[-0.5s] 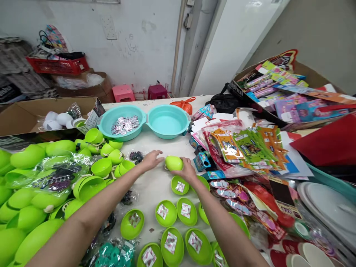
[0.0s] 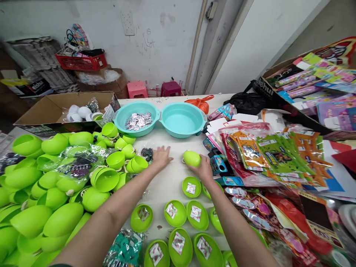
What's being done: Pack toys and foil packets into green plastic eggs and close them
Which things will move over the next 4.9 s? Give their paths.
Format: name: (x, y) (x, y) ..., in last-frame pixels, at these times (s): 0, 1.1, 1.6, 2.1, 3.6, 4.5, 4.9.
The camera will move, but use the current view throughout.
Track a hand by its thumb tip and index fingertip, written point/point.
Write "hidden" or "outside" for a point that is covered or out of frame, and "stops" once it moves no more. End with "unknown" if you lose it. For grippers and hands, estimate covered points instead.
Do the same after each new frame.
dark toy in clear bag: (147, 154) (140, 252) outside outside outside outside (151, 254)
green egg top with claw: hidden hidden hidden hidden hidden (81, 198) (86, 225)
left hand: (173, 162)/(170, 149) (128, 245)/(122, 238) outside outside outside (64, 195)/(68, 198) (79, 222)/(83, 220)
right hand: (190, 165)/(199, 155) (152, 239)/(148, 233) outside outside outside outside/(160, 261) outside/(140, 255)

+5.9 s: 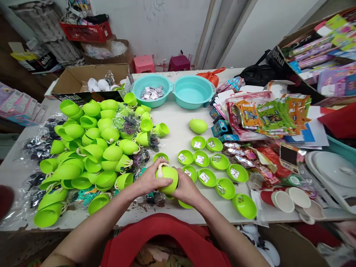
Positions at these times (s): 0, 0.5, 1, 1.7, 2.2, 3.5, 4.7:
green egg bottom with foil packet: (170, 190) (180, 180) (184, 179) (187, 178) (183, 182) (179, 171) (216, 117)
green egg top with claw: (167, 177) (166, 177) (168, 176) (171, 178) (168, 180) (166, 168) (205, 115)
left hand: (171, 182)/(168, 166) (168, 187)/(169, 169) (168, 191)/(175, 170) (170, 194)/(179, 175) (168, 198)/(176, 173) (173, 155)/(170, 160) (170, 134)/(167, 123)
right hand: (163, 189)/(165, 175) (178, 184)/(171, 169) (174, 192)/(176, 165) (180, 183)/(177, 164) (178, 177)/(175, 164) (175, 161)/(175, 164) (204, 118)/(221, 112)

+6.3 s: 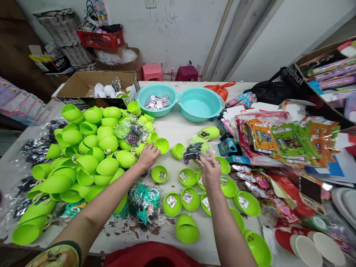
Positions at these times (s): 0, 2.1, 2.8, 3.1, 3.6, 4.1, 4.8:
dark purple toy in clear bag: (193, 152) (168, 264) (169, 195) (167, 200) (166, 236) outside hidden
green egg bottom with foil packet: (172, 204) (172, 204) (172, 204) (171, 209) (174, 237) outside outside
green egg top with claw: (187, 228) (187, 228) (189, 232) (195, 235) (195, 235) (189, 234) (182, 255)
empty green egg half: (161, 145) (156, 151) stops
left hand: (156, 153)/(158, 154) (177, 256)/(176, 260) (172, 193)/(171, 193) (170, 194)/(168, 193) (172, 232)/(177, 234) (186, 236)/(185, 213) outside/(185, 227)

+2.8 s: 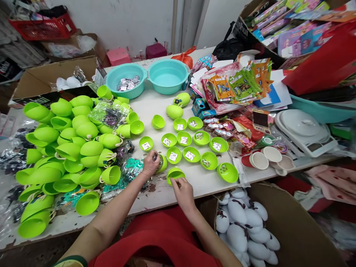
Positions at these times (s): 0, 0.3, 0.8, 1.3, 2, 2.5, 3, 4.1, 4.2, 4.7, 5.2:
dark purple toy in clear bag: (156, 158) (155, 162) (150, 175) (192, 194) hidden hidden hidden hidden hidden hidden hidden
green egg bottom with foil packet: (162, 163) (160, 167) (159, 176) (187, 203) (168, 201) (163, 194) (169, 184) (169, 177) (171, 178) (186, 144) (189, 103)
green egg top with claw: (176, 177) (179, 175) (179, 175) (175, 176) (165, 183) (153, 182) (154, 181) (153, 176) (155, 177) (173, 142) (181, 101)
left hand: (158, 155)/(157, 156) (156, 156)/(155, 156) (153, 169)/(157, 168) (172, 178)/(170, 165) (166, 195)/(166, 166) (152, 183)/(156, 165) (151, 194)/(157, 176) (157, 172)/(157, 163) (157, 169)/(156, 163) (165, 146)/(160, 132) (156, 129)/(158, 128)
right hand: (170, 178)/(171, 180) (161, 175)/(162, 160) (146, 194)/(145, 162) (182, 199)/(185, 188) (161, 193)/(162, 177) (160, 193)/(158, 174) (156, 192)/(163, 168) (160, 187)/(167, 162) (158, 191)/(167, 165) (174, 149)/(185, 136) (182, 105)/(191, 100)

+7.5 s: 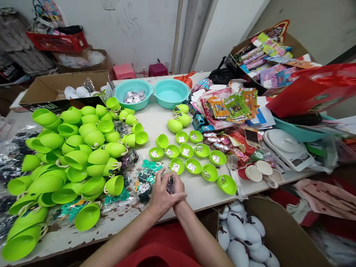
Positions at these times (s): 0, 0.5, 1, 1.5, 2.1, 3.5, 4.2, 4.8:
purple toy in clear bag: (171, 184) (183, 189) (178, 163) (180, 176) hidden (213, 195) hidden hidden
green egg bottom with foil packet: (177, 166) (177, 166) (177, 166) (184, 180) hidden (217, 204) (214, 198) (212, 191)
green egg top with claw: (162, 141) (162, 141) (162, 141) (162, 141) (162, 141) (185, 183) (198, 189) (193, 186)
left hand: (175, 181)/(171, 173) (187, 178)/(185, 179) (181, 159)/(181, 160) (190, 172)/(189, 174) (189, 158)/(197, 157) (191, 191)/(190, 177) (205, 195)/(202, 181) (201, 187)/(195, 175)
right hand: (173, 170)/(169, 175) (183, 175)/(180, 181) (184, 182)/(186, 176) (176, 188)/(176, 168) unknown

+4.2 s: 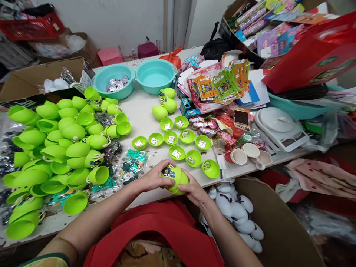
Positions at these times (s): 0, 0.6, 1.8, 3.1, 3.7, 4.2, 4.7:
green egg bottom with foil packet: (181, 183) (176, 177) (147, 106) (148, 98) stops
green egg top with claw: (171, 175) (164, 173) (144, 108) (153, 100) stops
teal toy in clear bag: (135, 161) (135, 161) (135, 161) (144, 161) (144, 165) (132, 162) (137, 147)
green egg bottom with foil packet: (140, 142) (140, 142) (140, 142) (140, 142) (140, 142) (140, 142) (140, 151)
left hand: (173, 181)/(174, 167) (167, 174)/(167, 163) (146, 104)/(139, 101) (150, 163)/(141, 154) (145, 157)/(144, 154) (136, 154)/(134, 155) (140, 142)/(138, 143)
right hand: (177, 186)/(174, 168) (168, 182)/(172, 161) (170, 144)/(171, 145) (151, 150)/(154, 153) (150, 153)/(146, 156) (141, 153)/(136, 162) (138, 160)/(144, 146)

